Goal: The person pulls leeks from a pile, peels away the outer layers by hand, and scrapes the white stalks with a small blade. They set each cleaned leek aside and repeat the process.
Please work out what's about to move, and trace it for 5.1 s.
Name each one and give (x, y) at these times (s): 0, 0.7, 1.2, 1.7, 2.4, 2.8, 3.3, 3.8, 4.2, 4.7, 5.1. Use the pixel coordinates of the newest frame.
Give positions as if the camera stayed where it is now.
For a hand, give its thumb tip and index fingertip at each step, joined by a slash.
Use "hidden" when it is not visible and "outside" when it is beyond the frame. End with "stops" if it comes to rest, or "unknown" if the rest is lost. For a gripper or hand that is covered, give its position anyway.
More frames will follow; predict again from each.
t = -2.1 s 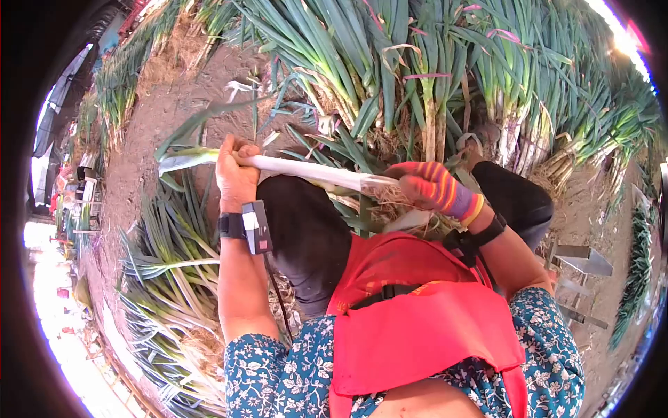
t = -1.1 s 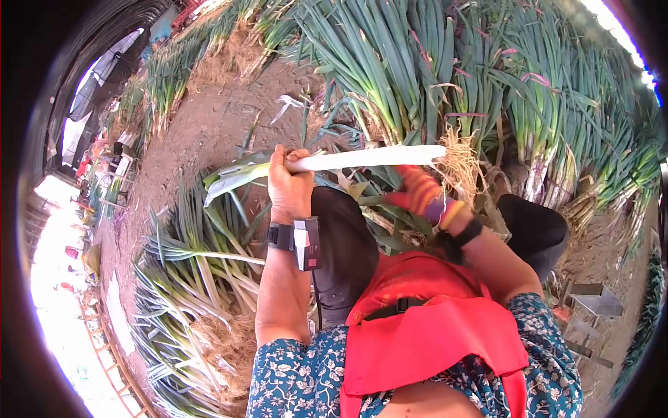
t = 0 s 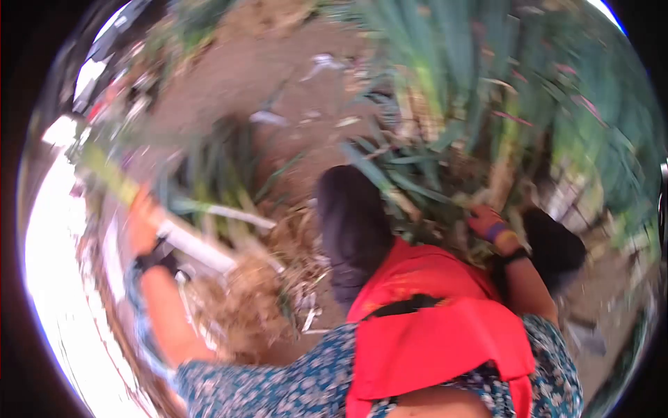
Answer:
leek with brownish stalk: hidden (508, 148) (523, 144) (422, 101) hidden hidden hidden hidden hidden hidden hidden
long slender leek: hidden (525, 150) (525, 150) (525, 150) (525, 150) (525, 150) (521, 114) (557, 121) (438, 99) (418, 122) (399, 115)
left hand: (157, 207)/(157, 193) (477, 131)/(476, 130) (535, 140)/(526, 137) (458, 133)/(456, 118) outside (458, 138)/(454, 135) (486, 139)/(480, 136) (523, 127)/(518, 128) (464, 125)/(456, 113) (413, 120)/(407, 111) (393, 111)/(385, 99)
right hand: (467, 221)/(468, 209) (488, 182)/(491, 185) (503, 229)/(509, 219) (459, 246)/(464, 229) (493, 36)/(498, 23) (476, 194)/(480, 189) (495, 166)/(491, 170) (527, 212)/(524, 214) (478, 177)/(483, 151) (468, 191)/(477, 167) (508, 212)/(522, 188)

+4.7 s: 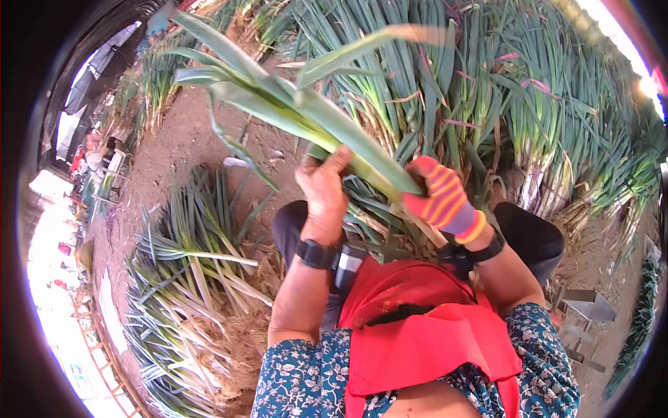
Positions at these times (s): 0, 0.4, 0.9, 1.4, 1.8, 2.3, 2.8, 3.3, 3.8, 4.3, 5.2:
long slender leek: (339, 148) (328, 145) (346, 144) (353, 149) (337, 159) (352, 176) (319, 170) (310, 147) (293, 173) (284, 184) (265, 169)
left hand: (341, 146)/(337, 139) (324, 142)/(318, 133) (343, 136)/(344, 140) (382, 183)/(383, 179) (354, 157)/(361, 159) (367, 175)/(374, 171) (290, 155)/(303, 158) (279, 128)/(289, 134) (276, 148)/(280, 156) (263, 155)/(266, 164) (267, 150)/(268, 158)
right hand: (406, 198)/(411, 174) (466, 208)/(476, 183) (418, 201)/(426, 191) (435, 192)/(444, 176) (391, 194)/(402, 158) (402, 176)/(410, 173) (486, 193)/(491, 199) (409, 218)/(402, 215) (446, 219)/(443, 215) (467, 223)/(472, 222) (374, 158)/(372, 155)

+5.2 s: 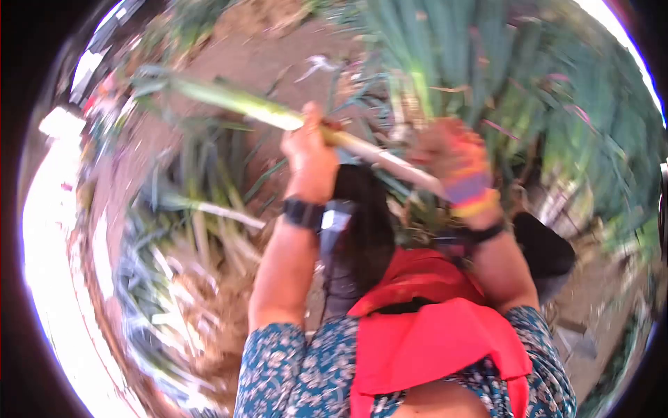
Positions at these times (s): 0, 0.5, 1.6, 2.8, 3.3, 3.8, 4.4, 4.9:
long slender leek: (308, 126) (209, 176) hidden hidden hidden hidden hidden hidden
thick leek with blemished stalk: hidden hidden (510, 135) (407, 117) (440, 143) (428, 146) (365, 132) (376, 153)
left hand: (313, 106)/(311, 115) (201, 173)/(198, 161) (481, 143)/(478, 146) (426, 147)/(418, 129) (434, 165)/(435, 155) (420, 143)/(418, 134) (352, 111)/(362, 111) (367, 122)/(382, 131)
right hand: (434, 142)/(433, 139) (469, 236)/(474, 217) (492, 171)/(497, 172) (430, 94)/(448, 42) (456, 55)/(453, 46) (420, 239)/(420, 222) (446, 212)/(455, 198) (453, 173)/(456, 160)

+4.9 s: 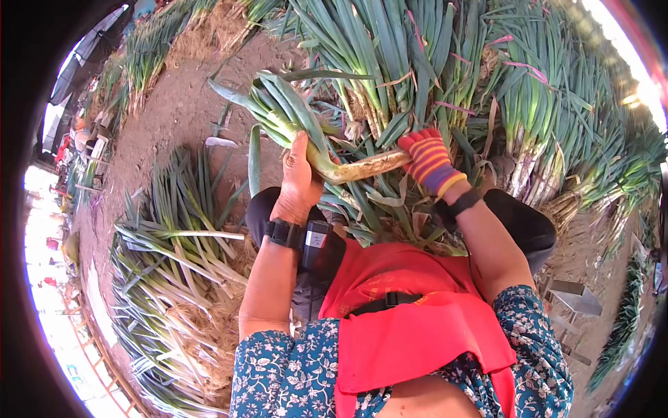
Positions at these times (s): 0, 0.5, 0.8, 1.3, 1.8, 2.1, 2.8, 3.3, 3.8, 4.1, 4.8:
thick leek with blemished stalk: (318, 159) (340, 185) (334, 184) (332, 184) (333, 183) (308, 197) (298, 195) (289, 228) (280, 251) (305, 238) (346, 123)
left hand: (300, 131)/(318, 137) (313, 145)/(343, 151) (292, 152)/(327, 149) (291, 151)/(320, 143) (307, 150)/(333, 145) (291, 159)/(317, 154) (276, 165)/(292, 162) (272, 181)/(297, 179) (267, 189)/(302, 191) (288, 186)/(310, 178) (381, 184)/(354, 166)
right hand: (403, 161)/(403, 148) (352, 134)/(340, 121) (331, 145)/(322, 124) (335, 157)/(327, 130) (348, 163)/(342, 126) (361, 145)/(352, 117) (393, 154)/(365, 164) (403, 222)/(347, 231) (434, 368)/(358, 361) (392, 216)/(368, 198) (338, 146)/(348, 107)

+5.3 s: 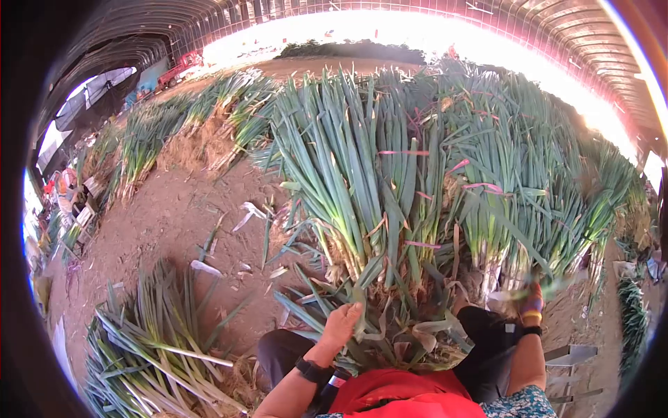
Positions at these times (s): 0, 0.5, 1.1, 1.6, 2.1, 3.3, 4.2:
thick leek with blemished stalk: (534, 289) (533, 226) hidden hidden hidden hidden hidden
large leek with broad leaves: hidden hidden hidden hidden (413, 254) (393, 292) (347, 291)
left hand: (360, 307)/(361, 314) (399, 298)/(399, 298) (387, 305)/(382, 298) (396, 302)/(390, 300) (400, 304)/(397, 302) (405, 292)/(398, 273) (347, 296)/(345, 280)
right hand: (526, 286)/(528, 282) (523, 221)/(524, 215) (420, 297)/(421, 296) (409, 294)/(417, 296) (406, 295)/(407, 288) (417, 321)/(412, 295) (405, 341)/(404, 319)

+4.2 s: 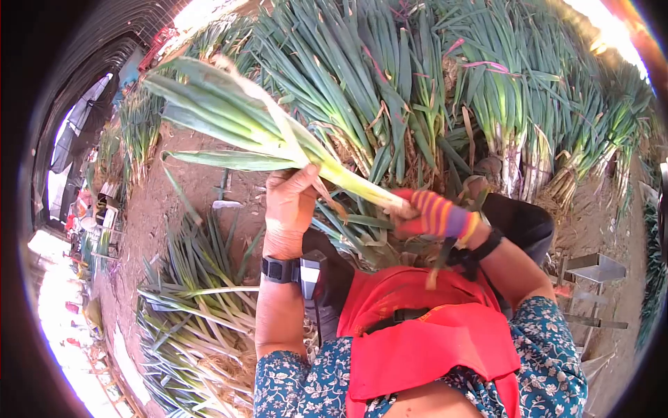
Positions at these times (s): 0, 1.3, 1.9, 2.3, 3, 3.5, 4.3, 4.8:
large leek with broad leaves: (318, 164) (314, 188) (317, 194) (301, 203) (307, 197) (310, 202) (302, 197) (300, 184)
left hand: (312, 166)/(310, 150) (315, 178)/(328, 166) (303, 183)/(314, 176) (293, 195)/(296, 176) (310, 188)/(321, 184) (323, 204)/(314, 185) (283, 191)/(295, 164) (299, 200)/(307, 177)
right hand: (400, 220)/(395, 194) (356, 188)/(355, 167) (365, 199)/(361, 179) (424, 172)/(429, 164) (376, 206)/(376, 182) (352, 201)/(348, 188) (337, 218)/(330, 175) (351, 224)/(342, 213)

